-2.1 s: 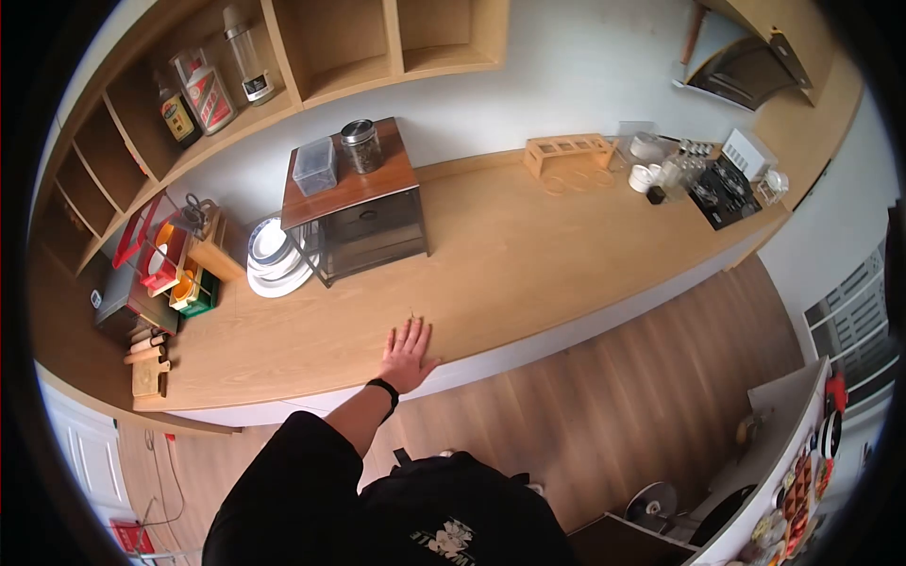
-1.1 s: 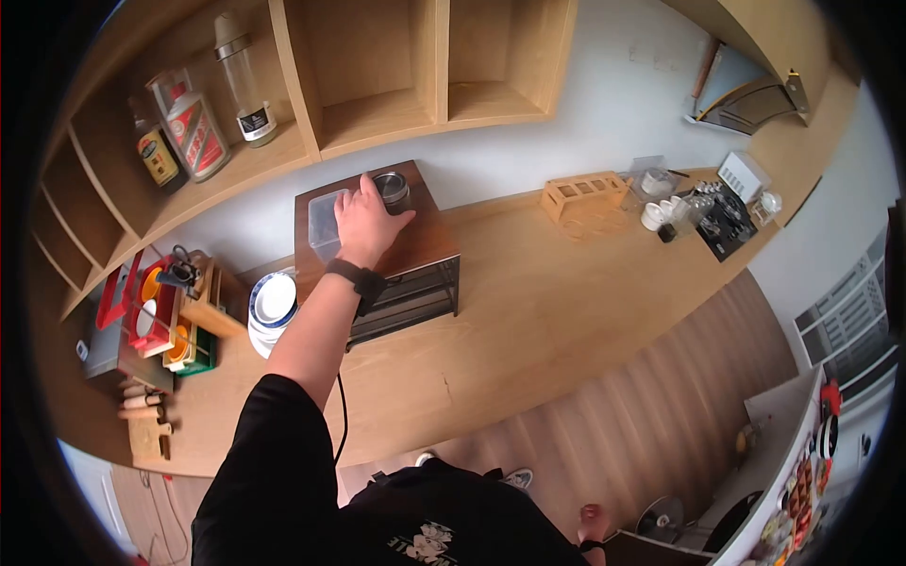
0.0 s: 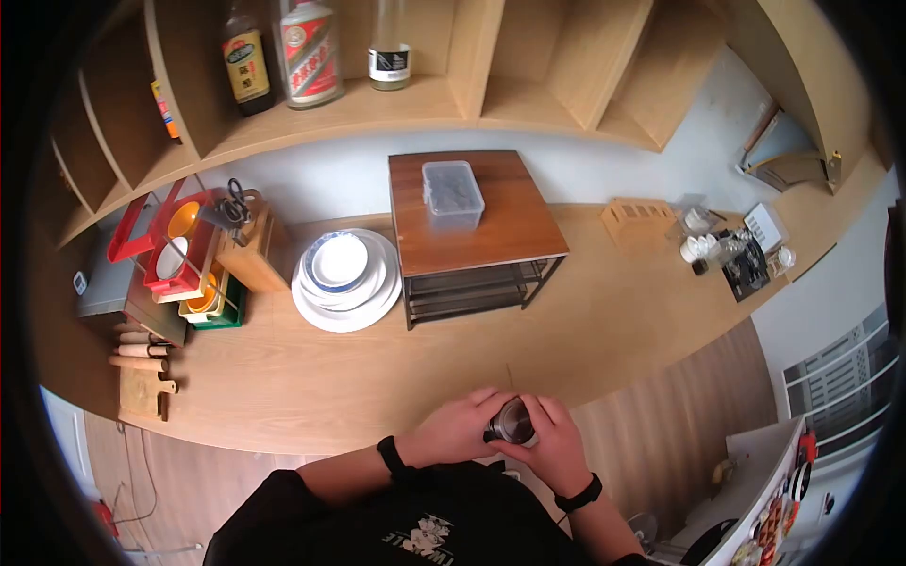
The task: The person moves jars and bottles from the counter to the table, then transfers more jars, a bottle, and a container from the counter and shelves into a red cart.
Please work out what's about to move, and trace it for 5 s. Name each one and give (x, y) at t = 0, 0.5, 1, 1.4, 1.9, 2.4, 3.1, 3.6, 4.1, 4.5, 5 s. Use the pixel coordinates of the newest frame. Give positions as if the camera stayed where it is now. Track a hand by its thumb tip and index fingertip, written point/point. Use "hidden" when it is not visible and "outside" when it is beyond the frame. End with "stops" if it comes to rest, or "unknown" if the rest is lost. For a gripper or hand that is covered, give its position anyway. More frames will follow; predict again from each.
small glass jar with metal lid: (512, 422) (572, 448) (585, 552) outside outside outside outside outside stops
clear rectangular plastic container: (453, 195) (453, 195) (479, 196) (586, 426) (580, 481) (626, 476) (694, 493) (711, 525) outside hidden outside
left hand: (503, 450)/(515, 392) (486, 227)/(457, 171) (488, 230)/(472, 180) (572, 453)/(594, 407) (572, 498)/(585, 472) (625, 490)/(630, 466) (691, 501)/(703, 487) (707, 536)/(721, 518) outside outside outside
right hand: (496, 443)/(524, 396) (558, 458)/(594, 437) (571, 548)/(594, 555) outside outside outside outside outside outside unknown

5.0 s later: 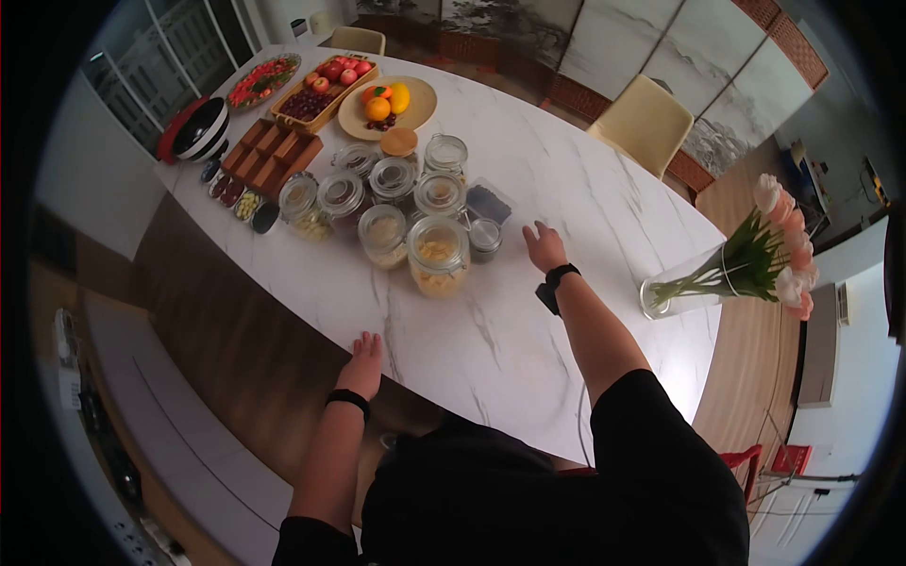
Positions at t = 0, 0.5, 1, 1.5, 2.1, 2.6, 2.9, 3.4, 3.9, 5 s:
red shopping cart: (740, 474) (740, 474) (740, 474) (740, 474) (740, 474) (740, 474) (740, 474) (740, 474) (740, 474) outside
left hand: (369, 363)/(375, 337) (384, 353)/(377, 341) (380, 561)/(381, 560) outside outside outside outside outside outside outside
right hand: (523, 230)/(536, 226) (540, 315)/(538, 299) (512, 337)/(516, 316) (416, 427)/(405, 406) (308, 545)/(288, 536) outside outside outside outside outside

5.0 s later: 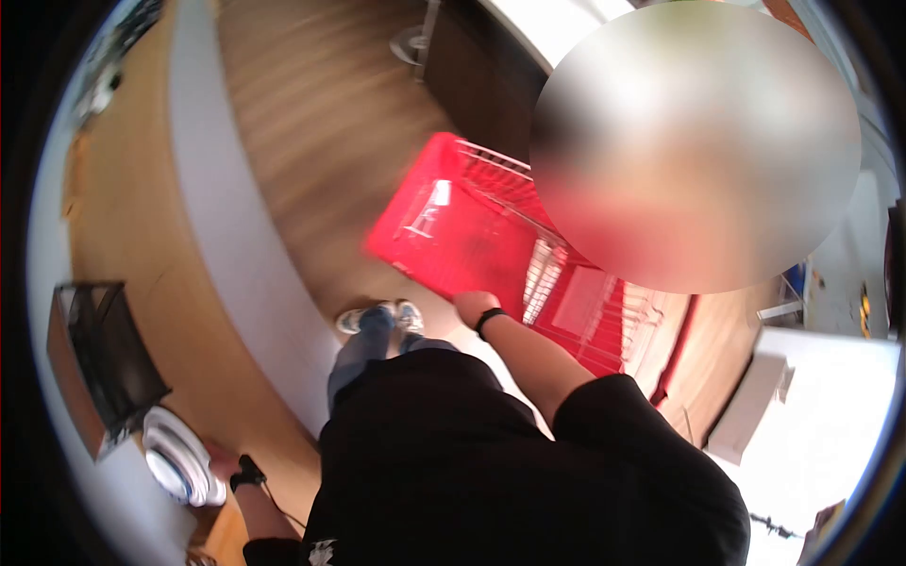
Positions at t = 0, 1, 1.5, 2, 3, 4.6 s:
red shopping cart: (517, 262) (376, 235) stops

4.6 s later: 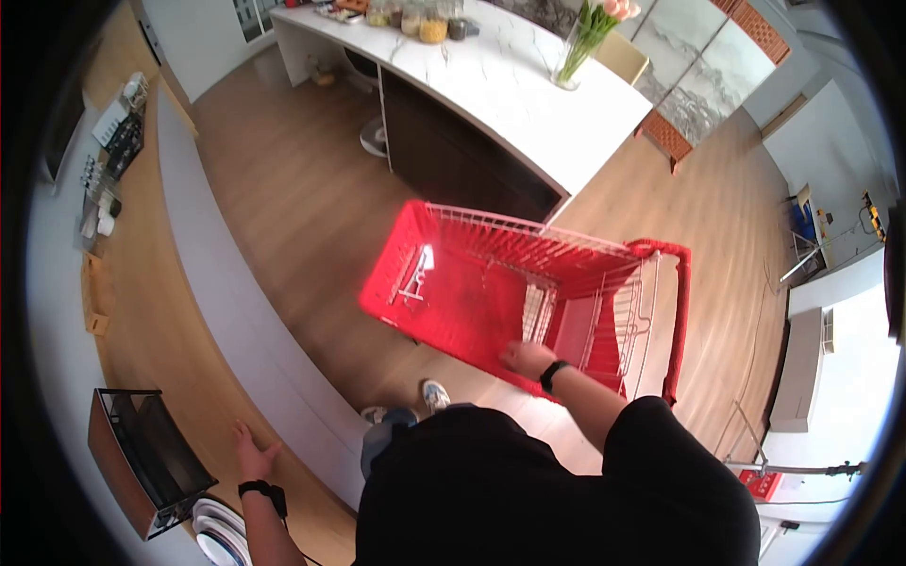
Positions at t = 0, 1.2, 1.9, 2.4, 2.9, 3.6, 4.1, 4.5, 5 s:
tall wooden-lidded jar holding a red and white bottle: hidden hidden hidden hidden (272, 480) (508, 309) (547, 317) (532, 329) (541, 337)

